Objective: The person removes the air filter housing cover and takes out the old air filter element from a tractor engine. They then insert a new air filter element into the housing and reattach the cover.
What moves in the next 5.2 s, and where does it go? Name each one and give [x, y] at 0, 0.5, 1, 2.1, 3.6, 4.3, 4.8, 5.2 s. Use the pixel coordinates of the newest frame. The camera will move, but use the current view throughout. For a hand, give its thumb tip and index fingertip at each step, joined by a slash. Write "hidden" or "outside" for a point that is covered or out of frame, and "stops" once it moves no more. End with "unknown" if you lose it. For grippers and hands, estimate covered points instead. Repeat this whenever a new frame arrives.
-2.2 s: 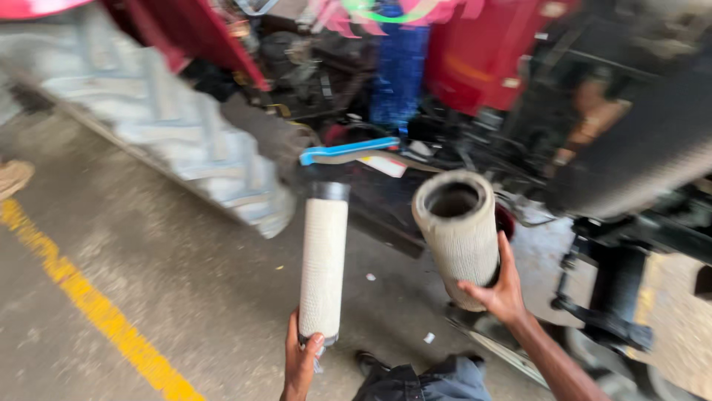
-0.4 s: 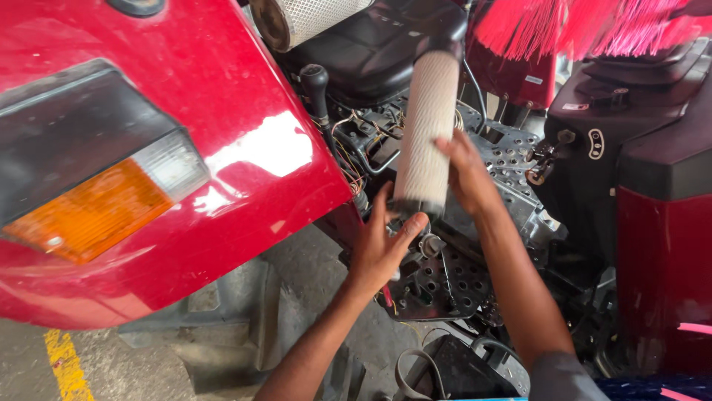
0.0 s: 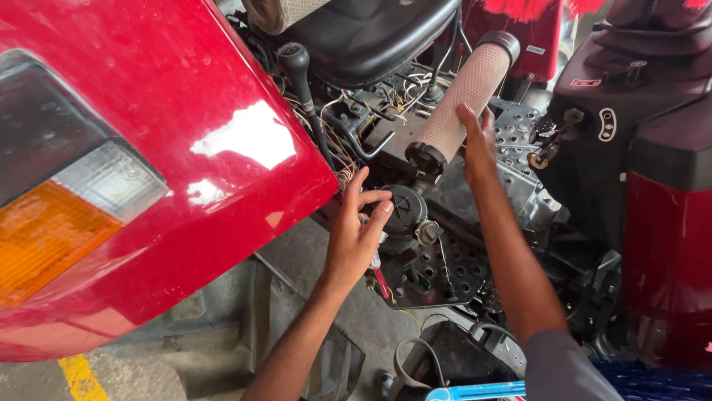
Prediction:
slim white air filter element: [464, 104] [432, 135] [431, 148] [556, 223] hidden hidden hidden hidden
small white-grey rag: [377, 254] [363, 230] [363, 228] outside hidden hidden hidden hidden
left hand: [387, 205]/[366, 169] [375, 192]/[363, 156] [378, 194]/[372, 161] [480, 398]/[515, 366] outside outside outside outside
right hand: [463, 107]/[475, 100] [419, 139]/[443, 134] [420, 163]/[442, 154] outside outside outside outside outside

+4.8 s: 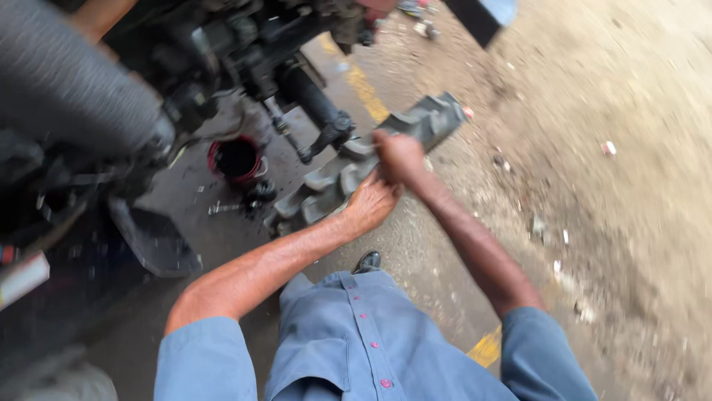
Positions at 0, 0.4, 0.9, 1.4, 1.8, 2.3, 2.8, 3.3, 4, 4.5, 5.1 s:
small white-grey rag: hidden hidden [286, 278] [119, 355] [218, 337] [182, 318] [215, 337] [208, 322] [249, 255] [210, 207] [191, 174]
left hand: [391, 194]/[402, 174] [359, 218]/[371, 195] [279, 302]/[276, 291] [126, 352]/[123, 357] [193, 345]/[192, 319] [160, 345]/[135, 333] [206, 355]/[212, 345] [174, 335]/[176, 335] [242, 290]/[246, 266] [158, 209]/[140, 199] [93, 127]/[103, 140]
right hand: [367, 151]/[367, 148] [332, 170]/[327, 161] [281, 230]/[275, 232] outside [224, 333]/[176, 317] [198, 321]/[176, 290] [225, 301]/[221, 297] [248, 289]/[247, 285] [262, 242]/[243, 253] [213, 201]/[201, 200] [173, 145]/[164, 133]

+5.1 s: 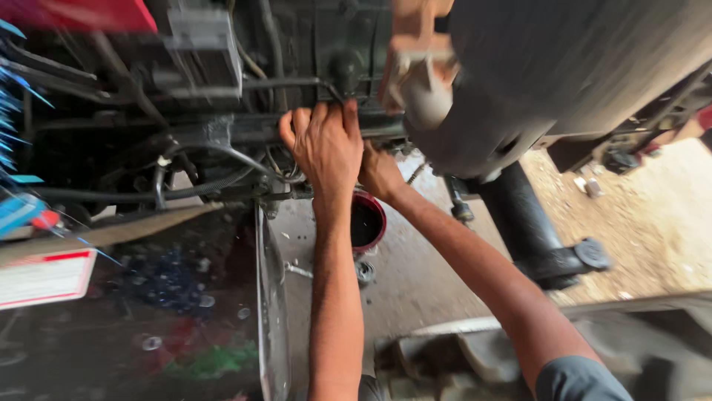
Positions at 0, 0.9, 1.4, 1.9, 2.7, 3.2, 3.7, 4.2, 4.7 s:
small white-grey rag: [372, 204] [353, 147] [346, 144] [345, 141] [345, 136] [352, 132] [358, 128] [352, 132] [345, 136]
right hand: [356, 164]/[355, 148] [363, 140]/[363, 126] [350, 142]/[351, 142] [344, 134]/[342, 129] [346, 125]/[333, 118] [343, 116]/[334, 116] [352, 132]/[355, 131] [327, 141]/[333, 119] [343, 133]/[336, 128]

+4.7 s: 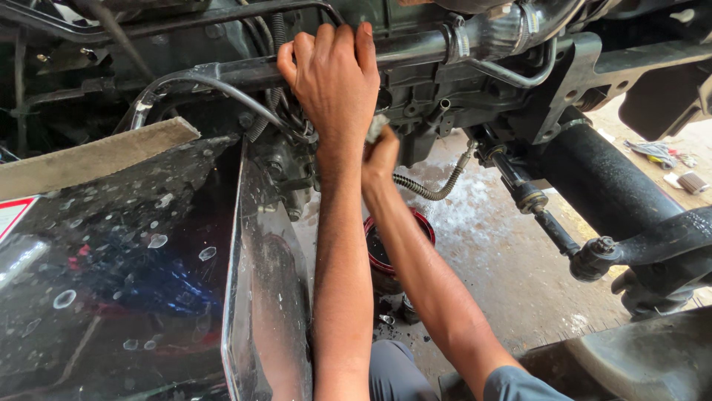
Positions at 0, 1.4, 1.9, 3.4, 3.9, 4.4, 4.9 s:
small white-grey rag: [378, 126] [384, 121] [379, 121] hidden [388, 120] [380, 129] [380, 110]
right hand: [375, 124]/[365, 118] [373, 123]/[372, 112] [361, 122]/[347, 115] [358, 122]/[350, 107] [388, 125]/[385, 123] [385, 120]/[375, 116] [371, 115]/[355, 110]

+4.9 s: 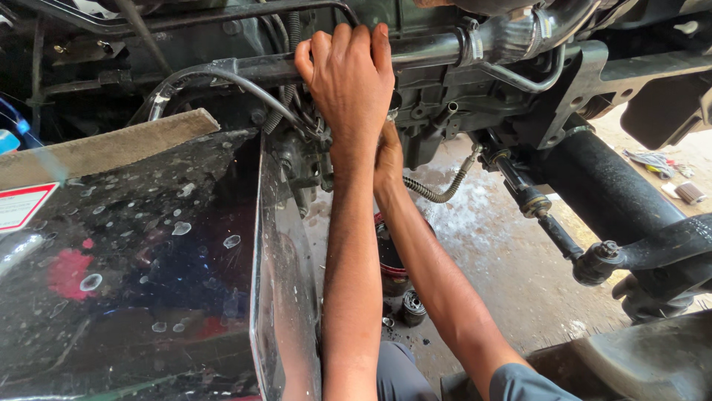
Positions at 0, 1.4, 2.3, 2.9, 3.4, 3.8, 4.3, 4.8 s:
small white-grey rag: [393, 115] hidden [396, 126] [394, 129] stops
right hand: [383, 119]/[367, 114] [378, 110]/[366, 101] [381, 115]/[362, 110] [382, 115]/[361, 108] [386, 114]/[358, 108] [401, 120]/[387, 114] [374, 132]/[377, 110] [382, 134]/[371, 128]

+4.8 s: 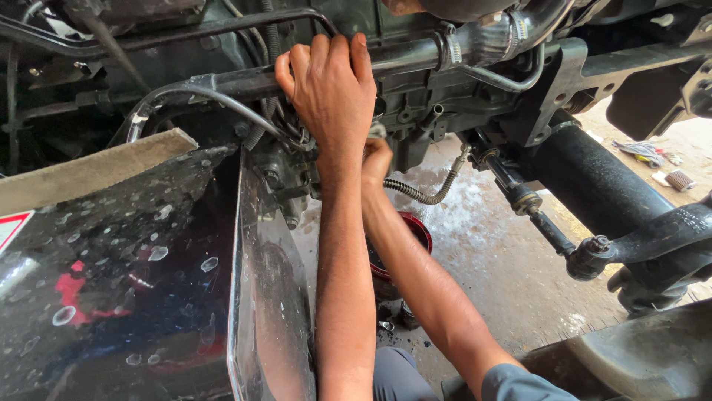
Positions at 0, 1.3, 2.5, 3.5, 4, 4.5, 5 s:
left hand: [362, 34]/[349, 56] [359, 34]/[347, 58] [358, 35]/[346, 57] [358, 35]/[346, 53] [354, 27]/[343, 42] unknown
right hand: [368, 134]/[356, 129] [399, 121]/[397, 114] [368, 123]/[362, 125] [370, 120]/[355, 113] [374, 122]/[354, 118] [373, 114]/[354, 114] [374, 127]/[372, 135]

